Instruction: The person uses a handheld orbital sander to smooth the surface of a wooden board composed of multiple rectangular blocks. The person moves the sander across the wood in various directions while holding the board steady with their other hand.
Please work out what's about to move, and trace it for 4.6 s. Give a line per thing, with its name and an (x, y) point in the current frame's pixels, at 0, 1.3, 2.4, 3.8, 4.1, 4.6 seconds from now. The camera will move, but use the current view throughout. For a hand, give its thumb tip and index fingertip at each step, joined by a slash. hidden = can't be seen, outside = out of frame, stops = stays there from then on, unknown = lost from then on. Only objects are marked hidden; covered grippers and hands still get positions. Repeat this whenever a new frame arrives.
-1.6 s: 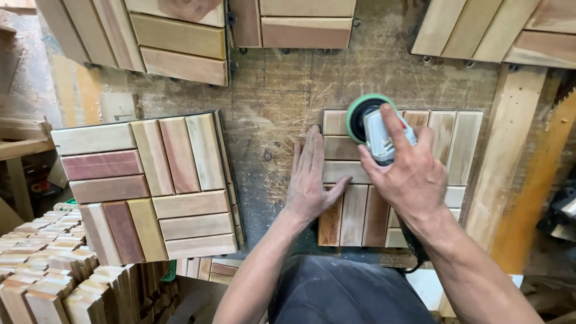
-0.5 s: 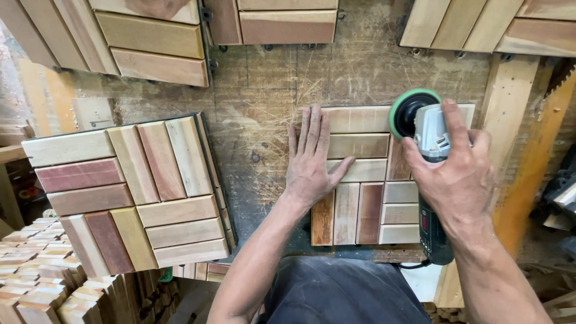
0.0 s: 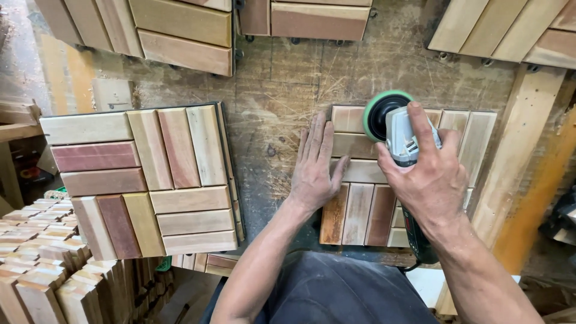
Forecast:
handheld sander with green pad: (405, 142) (498, 172) (486, 144) (392, 134) (376, 129) (381, 128)
left hand: (348, 157)/(330, 124) (411, 183)/(403, 115) (395, 170)/(374, 114) (367, 172)/(325, 129) (364, 175)/(322, 134) (364, 175)/(322, 134)
right hand: (379, 146)/(416, 103) (471, 172)/(527, 142) (457, 145)/(512, 106) (372, 135)/(394, 99) (353, 131)/(374, 93) (359, 130)/(381, 92)

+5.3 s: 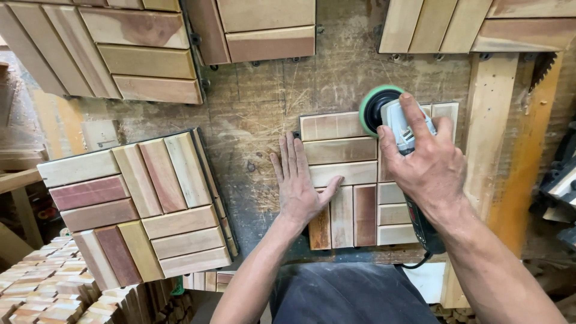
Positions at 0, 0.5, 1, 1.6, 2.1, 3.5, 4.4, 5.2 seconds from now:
handheld sander with green pad: (402, 131) (463, 126) (478, 150) (402, 166) (357, 170) (418, 162) (470, 184) (437, 131)
left hand: (342, 177)/(296, 142) (364, 170)/(331, 125) (376, 174)/(357, 123) (353, 182)/(331, 131) (336, 200)/(291, 147) (369, 185)/(344, 126) (402, 177)/(408, 116) (364, 185)/(345, 129)
right hand: (381, 133)/(405, 96) (446, 118)/(479, 87) (464, 142)/(498, 119) (381, 167)/(406, 133) (337, 175)/(355, 139) (394, 165)/(422, 130) (449, 183)/(483, 153) (414, 133)/(446, 95)

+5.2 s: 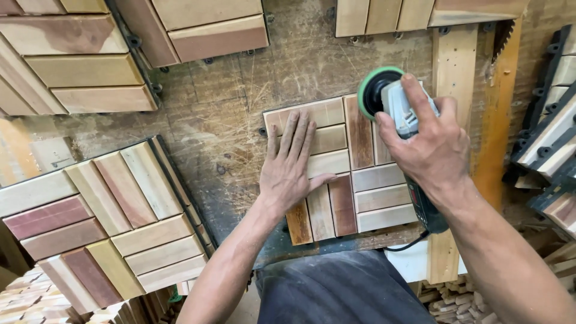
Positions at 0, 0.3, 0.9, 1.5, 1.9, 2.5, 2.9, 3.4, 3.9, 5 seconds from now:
handheld sander with green pad: (402, 114) (381, 135) (383, 170) (373, 141) (374, 185) (298, 199) (318, 191) (363, 183) (423, 150) (440, 196)
left hand: (338, 176)/(312, 121) (331, 195)/(308, 144) (320, 174)/(290, 126) (311, 170)/(289, 127) (302, 157)/(289, 118) (255, 140)/(261, 109) (253, 139)/(262, 110) (300, 146)/(272, 111) (332, 155)/(302, 119) (380, 149)/(392, 106)
right hand: (381, 119)/(408, 76) (360, 142)/(380, 101) (362, 183)/(379, 142) (351, 155)/(364, 108) (355, 192)/(366, 157) (286, 209)/(279, 179) (305, 200)/(301, 166) (343, 194)/(354, 157) (400, 156)/(430, 113) (418, 199)/(445, 168)

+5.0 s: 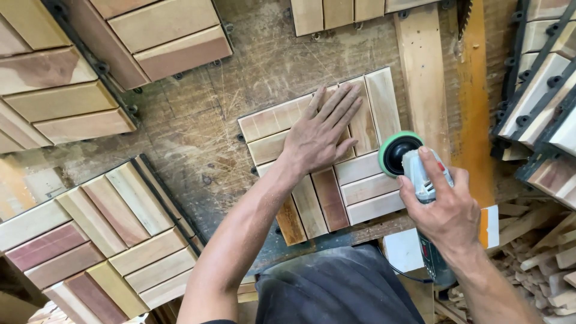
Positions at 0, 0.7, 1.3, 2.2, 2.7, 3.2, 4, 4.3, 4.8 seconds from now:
handheld sander with green pad: (423, 179) (390, 91) (344, 108) (269, 129) (260, 136) (261, 147) (301, 192) (346, 158) (400, 98)
left hand: (359, 140)/(363, 96) (314, 141)/(276, 103) (288, 141)/(249, 115) (267, 175)/(241, 155) (262, 184)/(235, 161) (247, 209)/(210, 169) (266, 209)/(221, 169) (308, 186)/(260, 156) (337, 164)/(298, 118)
right hand: (402, 185)/(424, 151) (366, 96)/(386, 52) (323, 117)/(334, 73) (254, 140)/(247, 100) (246, 148)/(237, 108) (248, 161)/(238, 121) (290, 205)/(281, 171) (329, 176)/(331, 131) (376, 105)/(401, 56)

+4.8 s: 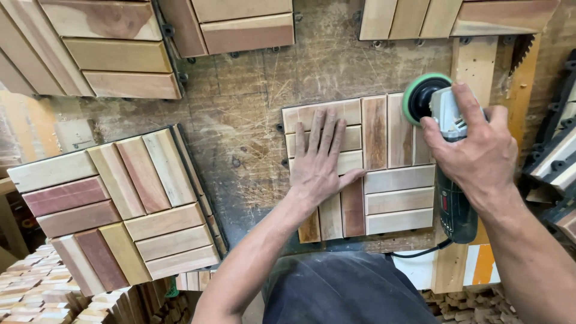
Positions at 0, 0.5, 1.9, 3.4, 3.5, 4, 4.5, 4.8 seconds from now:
handheld sander with green pad: (451, 119) (462, 140) (404, 114) (363, 131) (376, 132) (463, 119) (459, 184) (443, 213)
left hand: (368, 172)/(343, 119) (381, 158)/(378, 102) (328, 151)/(297, 111) (328, 155)/(307, 119) (336, 148)/(314, 109) (385, 130)/(390, 84) (410, 116)/(414, 72) (410, 115)/(414, 73)
right hand: (425, 121)/(461, 79) (435, 142)/(473, 106) (378, 119)/(407, 72) (341, 139)/(358, 98) (353, 139)/(372, 99) (438, 118)/(471, 82) (433, 183)/(470, 155) (420, 210)/(454, 186)

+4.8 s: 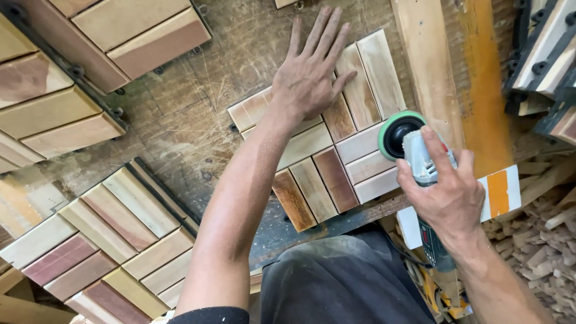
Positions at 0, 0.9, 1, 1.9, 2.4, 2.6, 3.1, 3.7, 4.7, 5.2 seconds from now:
handheld sander with green pad: (425, 162) (434, 142) (413, 156) (430, 135) (416, 155) (401, 160) (403, 170) (368, 187) (374, 194) (425, 183)
left hand: (359, 71)/(348, 24) (353, 71)/(326, 52) (351, 67)/(323, 57) (349, 65)/(323, 56) (351, 65)/(324, 55) (352, 64)/(324, 55) (344, 117)/(344, 74) (367, 103)/(379, 64) (334, 199)/(318, 132) (351, 165)/(333, 112)
right hand: (401, 165)/(427, 131) (405, 145)/(442, 109) (387, 158)/(418, 119) (405, 138)/(439, 101) (393, 158)/(422, 122) (376, 167)/(405, 129) (381, 178)/(406, 142) (345, 198)/(364, 163) (349, 204)/(369, 169) (399, 188)/(429, 156)

